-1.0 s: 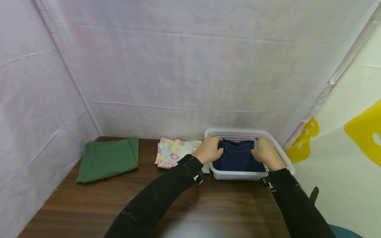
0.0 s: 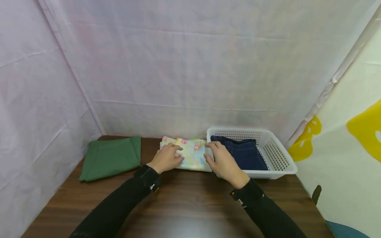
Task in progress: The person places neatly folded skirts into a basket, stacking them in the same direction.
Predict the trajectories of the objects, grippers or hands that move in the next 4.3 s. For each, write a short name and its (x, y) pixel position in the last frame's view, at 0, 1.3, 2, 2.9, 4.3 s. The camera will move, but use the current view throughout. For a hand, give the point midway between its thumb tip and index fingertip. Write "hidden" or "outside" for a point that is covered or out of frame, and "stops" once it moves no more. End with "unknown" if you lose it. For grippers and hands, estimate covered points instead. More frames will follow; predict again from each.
folded pastel floral skirt: (189, 154) (183, 164) (184, 182) (189, 197) (190, 197)
left hand: (182, 153) (171, 172) (171, 193) (174, 208) (175, 191)
right hand: (202, 151) (184, 178) (188, 197) (194, 211) (207, 193)

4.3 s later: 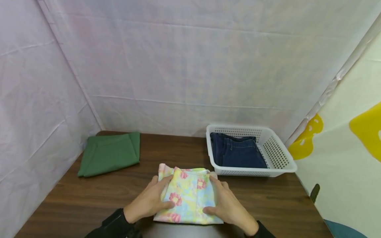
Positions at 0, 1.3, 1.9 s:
folded pastel floral skirt: (188, 195) (182, 179) (191, 161)
left hand: (173, 189) (171, 173) (178, 155)
right hand: (205, 191) (198, 174) (207, 155)

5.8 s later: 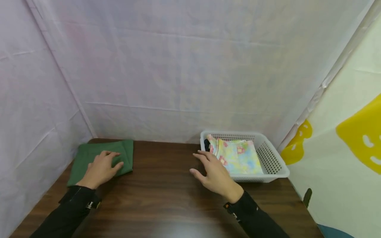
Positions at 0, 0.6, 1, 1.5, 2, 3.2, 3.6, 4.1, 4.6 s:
folded green skirt: (102, 159) (105, 160) (114, 161) (126, 165) (137, 169) (160, 180) (168, 186) (178, 194) (184, 198)
left hand: (122, 158) (103, 163) (110, 164) (121, 168) (131, 173) (154, 185) (161, 191) (170, 199) (176, 204)
right hand: (191, 162) (170, 167) (160, 169) (147, 176) (146, 182) (172, 185) (181, 186) (191, 192) (197, 196)

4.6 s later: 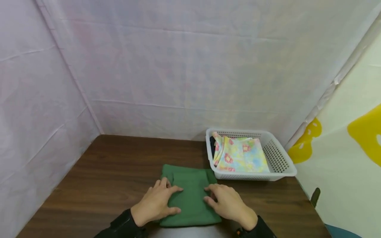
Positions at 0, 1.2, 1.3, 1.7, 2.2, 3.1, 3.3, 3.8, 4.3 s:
folded green skirt: (189, 196) (188, 196) (188, 196) (188, 196) (187, 198) (184, 196) (183, 193) (181, 183) (191, 168)
left hand: (181, 201) (174, 187) (174, 188) (175, 189) (178, 192) (176, 192) (174, 190) (172, 179) (181, 164)
right hand: (202, 193) (207, 190) (206, 190) (204, 191) (197, 191) (193, 190) (193, 187) (193, 178) (203, 164)

